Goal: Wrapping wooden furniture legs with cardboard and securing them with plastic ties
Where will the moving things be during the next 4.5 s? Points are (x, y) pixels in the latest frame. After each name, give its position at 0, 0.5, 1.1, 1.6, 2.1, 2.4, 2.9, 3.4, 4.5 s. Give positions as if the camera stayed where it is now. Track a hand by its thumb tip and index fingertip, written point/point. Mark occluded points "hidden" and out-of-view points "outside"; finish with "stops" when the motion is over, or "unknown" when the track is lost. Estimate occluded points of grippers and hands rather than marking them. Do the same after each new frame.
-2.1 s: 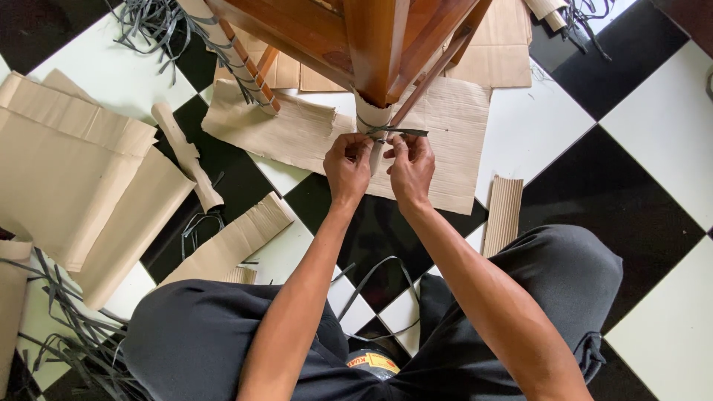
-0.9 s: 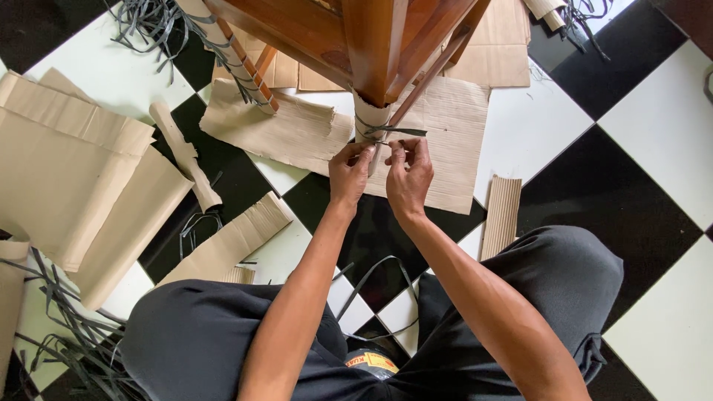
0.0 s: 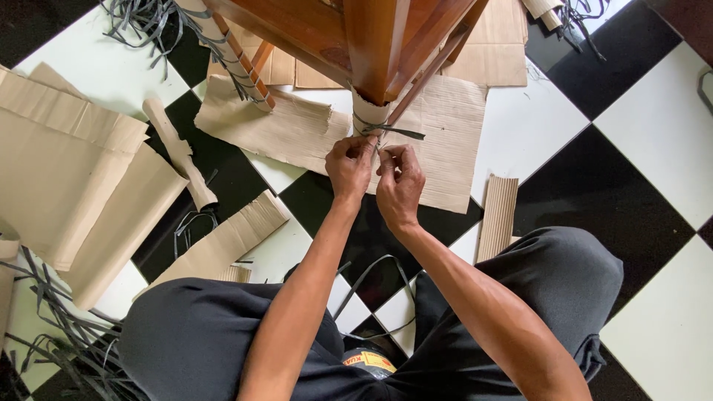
black plastic tie: hidden hidden hidden (245, 257) (302, 234) (294, 209) (315, 197) (357, 160) (361, 154)
left hand: (377, 140)/(368, 144) (342, 157)/(342, 158) (273, 251)/(267, 246) (271, 248)/(261, 252) (298, 216)/(297, 212) (291, 217)/(295, 216) (269, 206)/(270, 201) (317, 172)/(316, 156) (336, 164)/(340, 162)
right hand: (385, 151)/(381, 153) (373, 172)/(382, 168) (339, 231)/(340, 226) (334, 239)/(333, 236) (318, 234)/(305, 230) (306, 227)/(296, 200) (362, 190)/(354, 195) (401, 126)/(395, 126) (391, 159)/(385, 150)

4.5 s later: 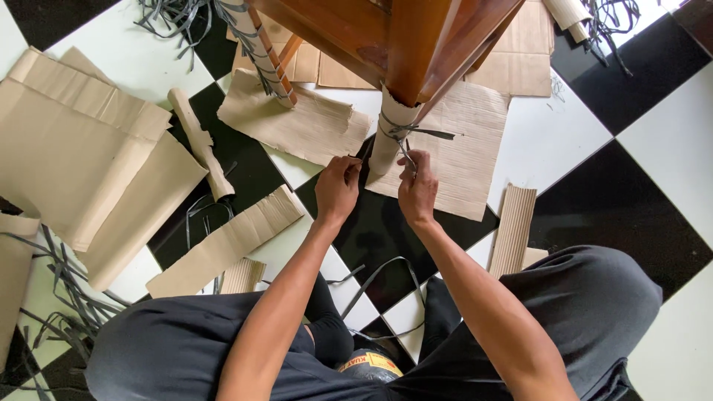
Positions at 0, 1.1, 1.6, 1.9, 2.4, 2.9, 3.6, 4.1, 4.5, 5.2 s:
left hand: (356, 167)/(360, 165) (384, 176)/(384, 178) (378, 156)/(380, 153) (381, 160)/(376, 162) (382, 153)/(382, 158) (352, 142)/(355, 145) (353, 144)/(357, 150) (370, 139)/(373, 146) (384, 152)/(382, 154) (388, 154)/(387, 152)
right hand: (411, 165)/(406, 156) (385, 166)/(379, 157) (391, 164)/(381, 158) (392, 160)/(389, 163) (395, 156)/(396, 157) (426, 149)/(417, 156) (398, 154)/(396, 155) (412, 145)/(407, 153) (407, 145)/(405, 156) (392, 163)/(387, 168)

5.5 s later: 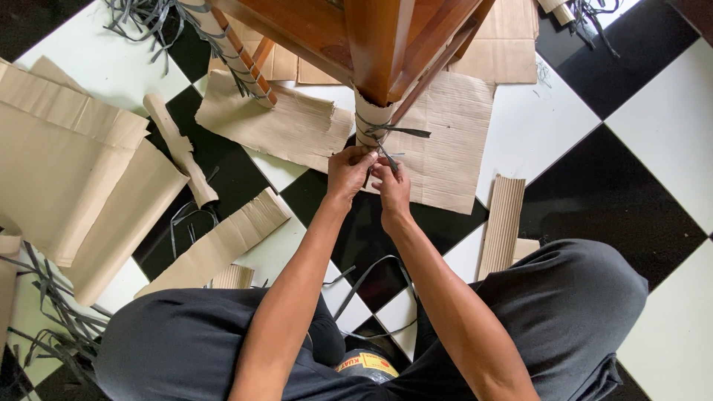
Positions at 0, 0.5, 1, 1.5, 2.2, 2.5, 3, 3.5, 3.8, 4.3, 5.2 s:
left hand: (376, 156)/(371, 153) (377, 157)/(372, 154) (374, 157)/(371, 156) (373, 157)/(372, 158) (376, 160)/(375, 161) (373, 161)/(373, 161) (371, 162)/(371, 163) (364, 156)/(366, 162) (368, 162)/(369, 157) (370, 165)/(369, 163) (358, 164)/(354, 162)
right hand: (376, 165)/(378, 162) (376, 161)/(380, 160) (378, 164)/(375, 162) (379, 155)/(384, 159) (376, 151)/(380, 158) (374, 154)/(374, 161) (378, 158)/(375, 159) (373, 161)/(371, 156) (375, 154)/(374, 156) (377, 154)/(375, 159) (393, 149)/(390, 158)

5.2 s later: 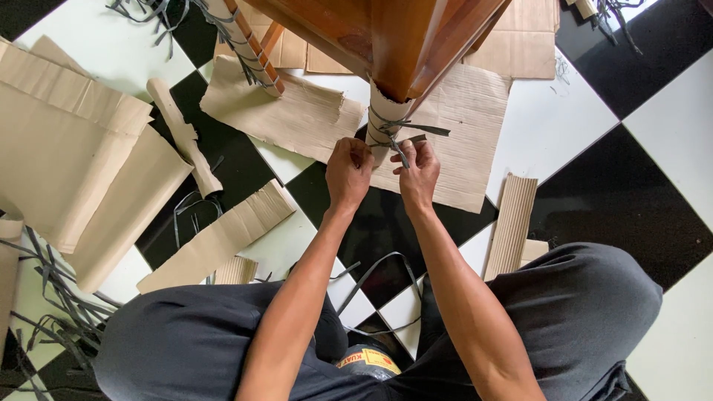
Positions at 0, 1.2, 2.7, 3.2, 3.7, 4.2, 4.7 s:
black plastic tie: hidden hidden hidden hidden hidden (262, 234) (291, 225)
long flat cardboard strip: (219, 236) (220, 240) (184, 221) (185, 216) (200, 226) stops
left hand: (369, 155)/(365, 153) (256, 229)/(253, 224) (211, 229)/(181, 206) (226, 224)/(186, 210) (231, 238)/(198, 232) (266, 245)/(264, 243) (307, 243)/(307, 240)
right hand: (405, 140)/(402, 150) (355, 222)/(355, 223) (350, 226)/(349, 227) (356, 229)/(355, 231) (358, 232)/(356, 232) (355, 236)/(353, 236) (353, 235)/(350, 235)

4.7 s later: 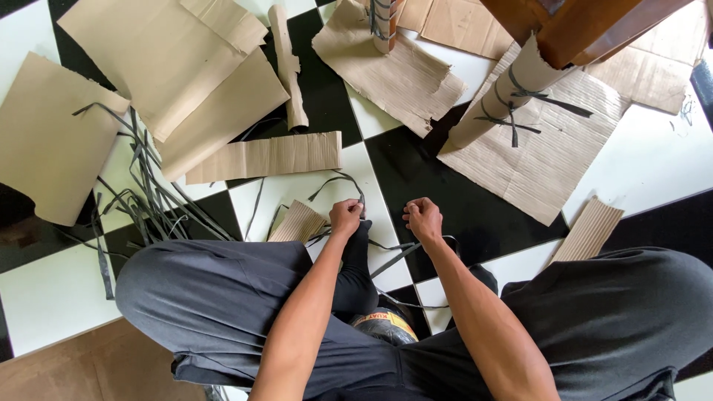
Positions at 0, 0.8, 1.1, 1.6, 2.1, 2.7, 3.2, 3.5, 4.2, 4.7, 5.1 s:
black plastic tie: (352, 184) (404, 187) (435, 189) (471, 150) (449, 145) (457, 144) (453, 147) (453, 146) (455, 152) stops
left hand: (362, 205)/(361, 203) (398, 214)/(403, 220) (405, 208)/(406, 207) (439, 125)/(463, 88) (435, 142)/(425, 141) (433, 143)/(436, 151) (432, 146)/(435, 152) (429, 152)/(429, 156) (450, 166)/(451, 171) (455, 145)/(453, 150) (452, 145)/(458, 141)
right hand: (413, 206)/(409, 207) (418, 181)/(407, 180) (489, 181)/(479, 176) (489, 118)/(485, 125) (489, 131)/(491, 126) (478, 156)/(475, 140) (473, 153)/(471, 149) (468, 149)/(467, 142) (462, 155)/(458, 152) (460, 156)/(456, 151) (462, 160)/(461, 154)

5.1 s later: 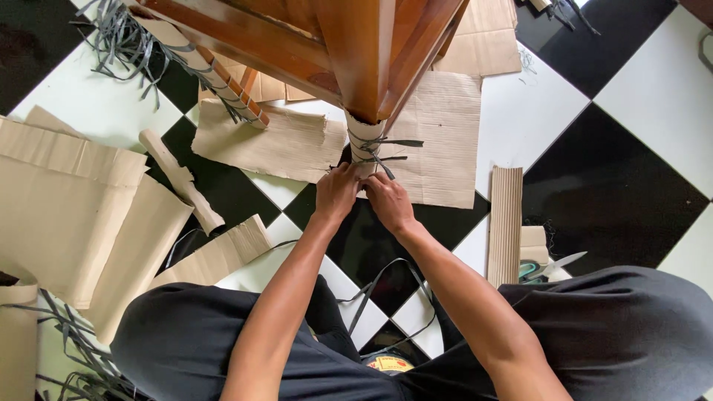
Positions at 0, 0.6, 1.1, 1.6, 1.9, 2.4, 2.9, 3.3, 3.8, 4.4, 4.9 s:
left hand: (353, 179)/(356, 173) (370, 173)/(369, 180) (367, 172)/(363, 169) (357, 174)/(355, 176) (347, 170)/(343, 171) (336, 166)/(332, 167) (340, 169)/(338, 169) (341, 167)/(339, 168) (362, 175)/(362, 176) (358, 173)/(358, 173) (367, 176)/(365, 174)
right hand: (368, 189)/(364, 185) (373, 184)/(367, 184) (370, 182)/(365, 179) (375, 174)/(367, 175) (388, 172)/(377, 172) (397, 154)/(389, 159) (383, 170)/(379, 169) (384, 169)/(379, 168) (384, 171)/(381, 169) (371, 179)/(365, 186) (375, 181)/(386, 169)

